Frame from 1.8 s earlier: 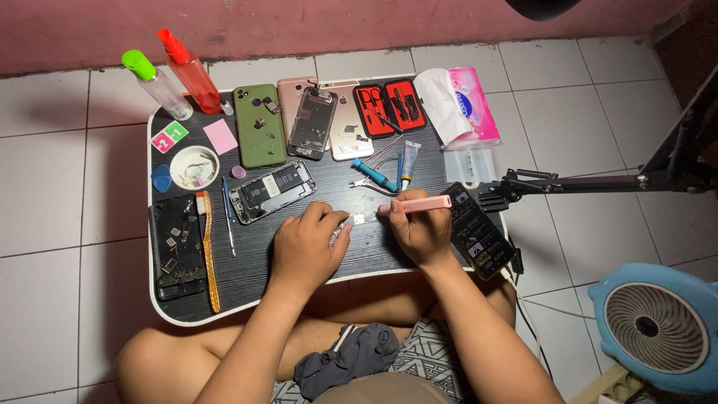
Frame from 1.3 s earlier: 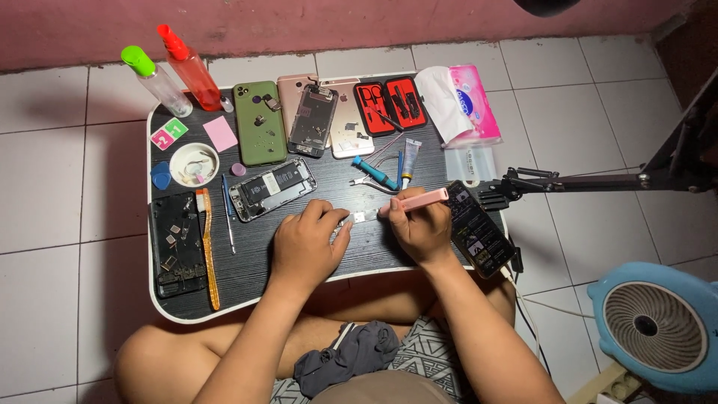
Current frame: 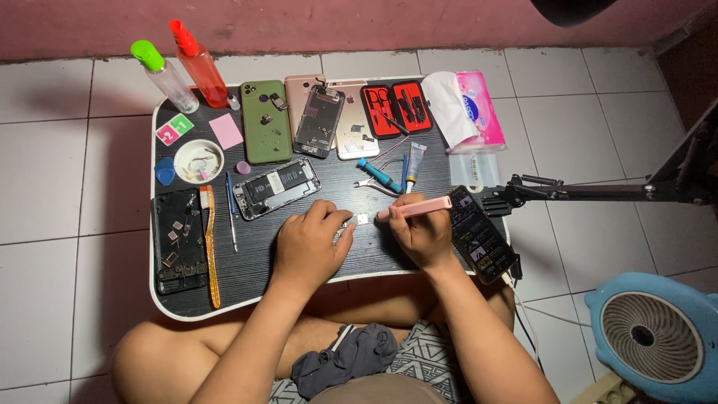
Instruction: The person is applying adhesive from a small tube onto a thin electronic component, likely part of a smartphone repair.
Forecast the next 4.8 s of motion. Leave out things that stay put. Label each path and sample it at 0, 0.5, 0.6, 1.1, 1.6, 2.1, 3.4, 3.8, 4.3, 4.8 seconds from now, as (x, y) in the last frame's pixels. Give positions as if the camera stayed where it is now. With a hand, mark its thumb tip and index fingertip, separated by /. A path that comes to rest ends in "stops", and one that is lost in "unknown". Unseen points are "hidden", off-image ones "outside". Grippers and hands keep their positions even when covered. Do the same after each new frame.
pink pen-shaped rotary tool: (416, 208) (413, 209) (412, 210) (411, 213) (404, 198) (406, 201) (406, 205) stops
right hand: (391, 206)/(395, 209) (386, 206)/(391, 209) (385, 208)/(391, 210) (381, 209)/(386, 211) (378, 199)/(383, 204) (380, 200)/(384, 206) (380, 207)/(383, 208) (378, 208)/(377, 211) (374, 204)/(377, 209) (373, 203)/(376, 208)

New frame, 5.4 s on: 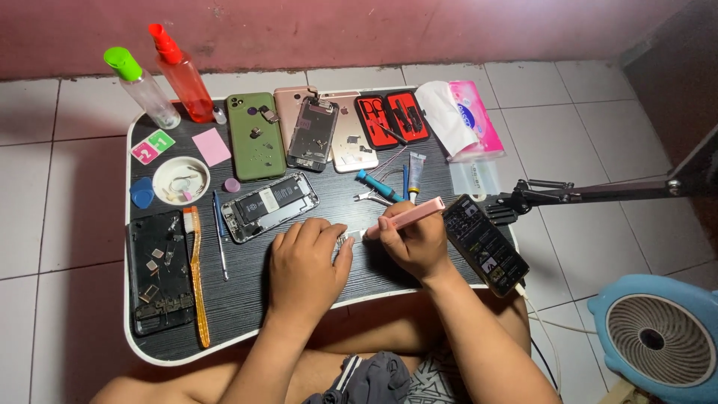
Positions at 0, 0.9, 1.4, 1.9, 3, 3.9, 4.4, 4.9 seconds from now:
pink pen-shaped rotary tool: (406, 218) (405, 220) (403, 226) (406, 223) (399, 214) (398, 214) (390, 217) (387, 221)
left hand: (348, 239)/(343, 231) (334, 253)/(324, 238) (334, 254)/(324, 239) (335, 254)/(325, 239) (333, 256)/(323, 239) (340, 271)/(326, 240) stops
right hand: (377, 215)/(379, 221) (373, 218)/(376, 223) (372, 220)/(375, 220) (376, 220)/(380, 225) (369, 216)/(373, 217) (367, 213)/(367, 220) (361, 217)/(366, 224) (357, 220)/(362, 226)

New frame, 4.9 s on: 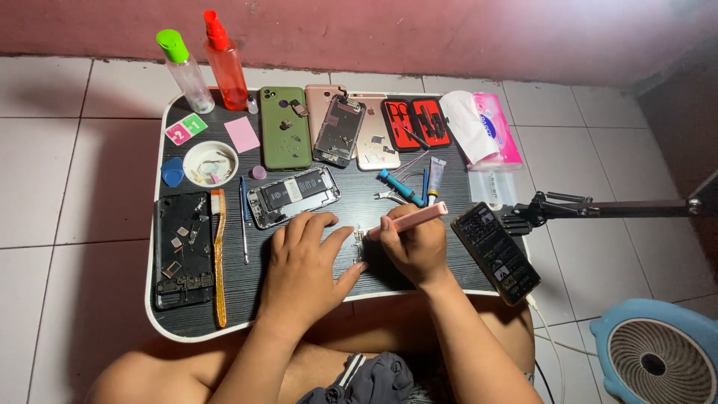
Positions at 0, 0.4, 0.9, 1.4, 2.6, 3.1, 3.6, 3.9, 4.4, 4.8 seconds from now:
pink pen-shaped rotary tool: (409, 220) (407, 220) (405, 223) (405, 226) (407, 225) (406, 225) (401, 228) (404, 229) (405, 229) (400, 242)
left hand: (359, 267)/(349, 231) (359, 265)/(349, 230) (359, 264)/(348, 230) (359, 265)/(347, 229) (335, 245)/(325, 200) (309, 232)/(321, 199) (303, 230)/(326, 202) stops
right hand: (380, 217)/(384, 223) (378, 215)/(382, 222) (376, 218)/(381, 223) (376, 219)/(380, 223) (380, 225)/(377, 224) (377, 221)/(378, 226) (369, 222)/(373, 227) (369, 226)/(375, 230) (367, 227)/(371, 233) (366, 241)/(373, 248)

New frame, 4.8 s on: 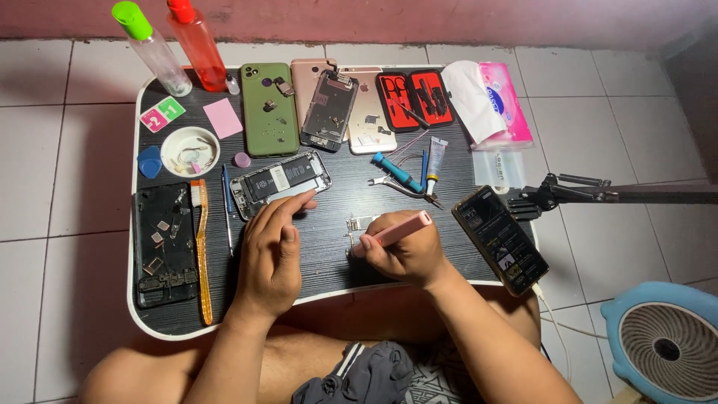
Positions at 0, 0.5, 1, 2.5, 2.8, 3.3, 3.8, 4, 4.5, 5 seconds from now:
pink pen-shaped rotary tool: (394, 233) (392, 237) (394, 234) (396, 230) (394, 235) (393, 230) (392, 226) (397, 219) (399, 215) (409, 211)
left hand: (285, 225)/(316, 192) (287, 226)/(317, 192) (287, 228)/(315, 193) (287, 230)/(314, 195) (288, 236)/(314, 196) (290, 236)/(313, 197) (287, 231)/(315, 195) (289, 231)/(315, 194) (292, 233)/(315, 195) (352, 256)/(332, 208)
right hand: (356, 233)/(364, 241) (358, 238)/(365, 242) (360, 237)/(365, 242) (364, 230)/(370, 236) (363, 235)/(369, 236) (363, 233)/(367, 233) (359, 223)/(364, 223) (363, 218)/(367, 220) (362, 213)/(366, 216) (373, 206)/(376, 210)

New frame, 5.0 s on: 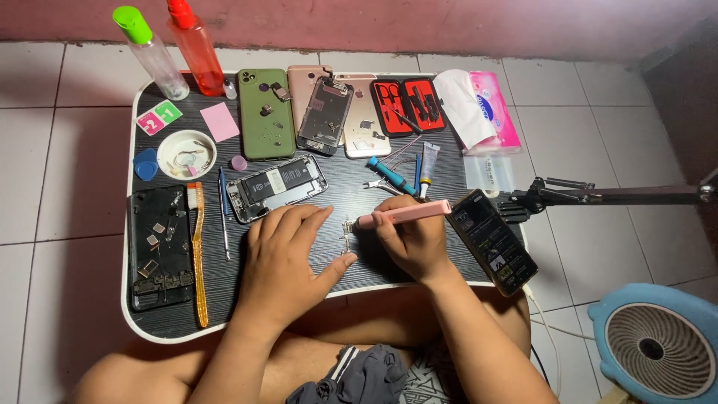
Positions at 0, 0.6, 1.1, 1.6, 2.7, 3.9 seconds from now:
pink pen-shaped rotary tool: (405, 213) (417, 212) (418, 209) (408, 216) (446, 208) (386, 369)
left hand: (350, 258)/(330, 211) (356, 270)/(338, 219) (353, 270)/(339, 220) (352, 269)/(334, 209) (353, 268)/(334, 207) (341, 344)/(331, 370)
right hand: (370, 209)/(373, 213) (389, 203)/(390, 211) (387, 201)/(390, 212) (373, 212)/(375, 214) (416, 199)/(415, 212) (379, 387)/(383, 368)

